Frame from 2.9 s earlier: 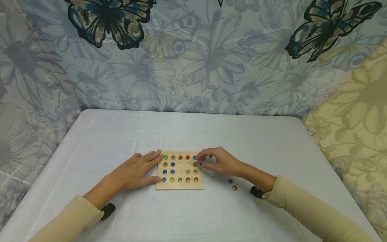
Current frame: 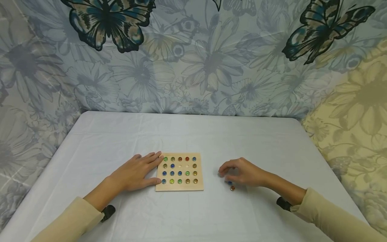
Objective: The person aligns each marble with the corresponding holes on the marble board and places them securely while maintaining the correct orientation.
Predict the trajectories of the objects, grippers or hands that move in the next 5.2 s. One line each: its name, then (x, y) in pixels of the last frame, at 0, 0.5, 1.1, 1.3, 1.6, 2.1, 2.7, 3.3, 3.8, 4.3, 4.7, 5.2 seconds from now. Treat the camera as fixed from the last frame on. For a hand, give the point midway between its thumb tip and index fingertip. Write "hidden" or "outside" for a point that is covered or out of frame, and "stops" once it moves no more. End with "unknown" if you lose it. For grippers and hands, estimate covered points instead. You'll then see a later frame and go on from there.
blue glass marble: (230, 183) (230, 183) (229, 182) (227, 180) (224, 179) (211, 172) (198, 166) (188, 166) stops
right hand: (227, 177) (233, 181) (232, 182) (231, 181) (227, 178) (215, 171) (201, 166) (191, 166) (190, 165) (204, 165) (218, 172) (227, 180)

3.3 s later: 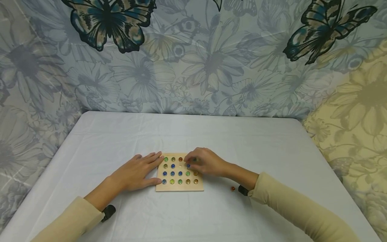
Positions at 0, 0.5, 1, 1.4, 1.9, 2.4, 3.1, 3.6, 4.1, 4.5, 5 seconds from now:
amber glass marble: (233, 189) (233, 189) (233, 189) (233, 189) (233, 189) (233, 189) (232, 186) (222, 179) (209, 171) (196, 169) (182, 166)
right hand: (191, 166) (190, 165) (204, 165) (219, 172) (227, 181) (233, 188) (234, 188) (225, 179) (211, 171) (199, 168) (185, 165)

